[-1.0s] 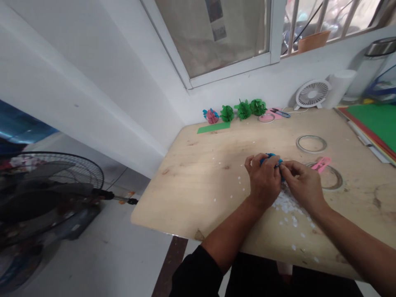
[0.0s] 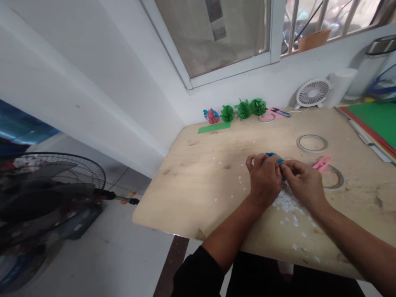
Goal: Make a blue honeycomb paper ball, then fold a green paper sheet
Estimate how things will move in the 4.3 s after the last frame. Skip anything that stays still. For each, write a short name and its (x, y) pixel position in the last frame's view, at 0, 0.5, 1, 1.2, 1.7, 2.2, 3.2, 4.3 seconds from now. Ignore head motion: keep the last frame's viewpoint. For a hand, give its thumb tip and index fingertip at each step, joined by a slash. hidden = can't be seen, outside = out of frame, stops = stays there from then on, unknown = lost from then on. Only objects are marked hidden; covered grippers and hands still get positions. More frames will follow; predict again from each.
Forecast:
left hand: (275, 166)/(279, 159) (275, 166)/(279, 157) (274, 165)/(279, 158) (277, 166)/(279, 161) (277, 166)/(280, 159) (276, 166)/(280, 158) (276, 170)/(281, 162) (273, 159)/(260, 148)

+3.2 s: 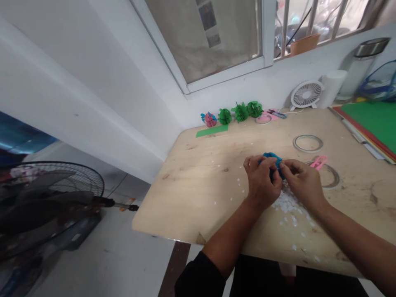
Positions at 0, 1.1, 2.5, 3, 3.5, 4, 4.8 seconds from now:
left hand: (274, 171)/(277, 163) (269, 160)/(257, 150) (272, 163)/(255, 149) (276, 166)/(257, 149) (260, 157)/(254, 151) (259, 160)/(259, 151) (255, 161)/(252, 146)
right hand: (281, 165)/(278, 167) (283, 166)/(280, 166) (281, 168)/(279, 166) (285, 167)/(283, 170) (282, 170)/(277, 164) (293, 164)/(289, 156) (271, 177)/(274, 151)

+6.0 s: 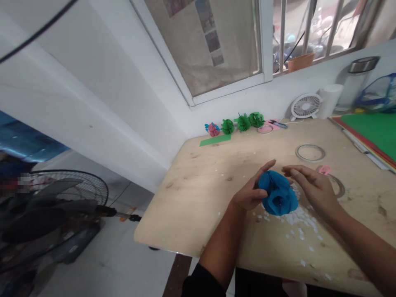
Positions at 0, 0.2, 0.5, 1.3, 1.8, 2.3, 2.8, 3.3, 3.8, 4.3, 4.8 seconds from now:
blue honeycomb paper ball: (277, 193) (274, 192) (280, 197) (283, 201) (273, 182) (270, 179) (270, 181) stops
left hand: (267, 194)/(274, 163) (263, 190)/(274, 162) (268, 195)/(283, 168) (269, 196)/(290, 174) (265, 177)/(271, 162) (268, 172)/(266, 160) (267, 172)/(268, 163) (265, 170)/(266, 163) (265, 170)/(264, 163) (265, 169)/(263, 163) (267, 172)/(264, 162)
right hand: (289, 170)/(284, 171) (288, 171)/(283, 171) (287, 170)/(285, 170) (289, 172)/(291, 174) (300, 166)/(300, 168) (290, 175)/(286, 177) (286, 180)/(281, 182) (281, 188)/(276, 190) (279, 191)/(275, 192) (280, 192)/(276, 193) (280, 192)/(279, 196)

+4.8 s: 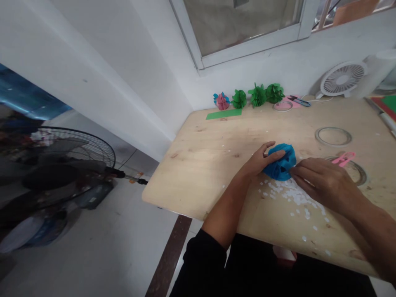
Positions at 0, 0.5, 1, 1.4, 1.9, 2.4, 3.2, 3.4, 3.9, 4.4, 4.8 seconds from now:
blue honeycomb paper ball: (280, 162) (279, 161) (277, 160) (278, 161) (279, 161) (277, 160) (281, 153) (289, 158) (292, 163) (295, 163) (299, 161)
left hand: (283, 152)/(277, 142) (283, 150)/(277, 142) (281, 148)/(276, 142) (281, 149)/(277, 142) (282, 150)/(277, 143) (280, 147)/(275, 142) (280, 148)/(271, 133) (285, 151)/(277, 136) (290, 151)/(285, 139) (299, 152)/(290, 143) (297, 174)/(276, 152)
right hand: (294, 174)/(290, 178) (292, 176)/(289, 178) (293, 176)/(288, 176) (295, 172)/(291, 174) (291, 176)/(288, 180) (293, 174)/(287, 175) (305, 156)/(298, 157) (307, 154)/(297, 150) (304, 156)/(292, 149) (304, 156)/(294, 152) (309, 153)/(302, 152)

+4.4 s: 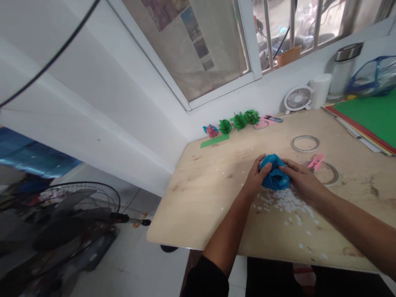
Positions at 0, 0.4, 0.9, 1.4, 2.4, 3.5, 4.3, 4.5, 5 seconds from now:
blue honeycomb paper ball: (274, 172) (277, 170) (276, 171) (277, 170) (271, 173) (268, 176) (268, 180) stops
left hand: (272, 163)/(268, 156) (278, 182)/(258, 165) (285, 188)/(285, 179) (282, 187)/(286, 177) (275, 186)/(283, 186) (270, 187)/(274, 188) (263, 180)/(260, 166) (266, 182)/(261, 164) (269, 182)/(263, 161)
right hand: (276, 165)/(273, 162) (279, 162)/(279, 161) (279, 163)/(281, 163) (278, 163)/(282, 163) (275, 170)/(275, 162) (270, 173)/(277, 167) (269, 174)/(273, 166) (270, 173)/(273, 165) (271, 170)/(273, 163)

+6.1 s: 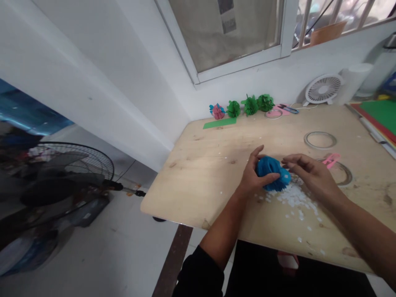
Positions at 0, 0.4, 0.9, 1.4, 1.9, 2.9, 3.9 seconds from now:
blue honeycomb paper ball: (272, 173) (264, 166) (267, 168) (265, 169) (268, 167) (263, 165) (264, 165)
left hand: (281, 177)/(263, 147) (272, 170)/(251, 142) (276, 173)/(256, 144) (271, 169)/(257, 146) (281, 177)/(276, 177) (274, 176)/(273, 178) (273, 175)/(274, 178)
right hand: (285, 163)/(284, 163) (283, 165)/(283, 170) (280, 169)/(280, 175) (277, 172)/(277, 178) (281, 174)/(275, 177) (278, 176)/(272, 179) (278, 176)/(274, 181)

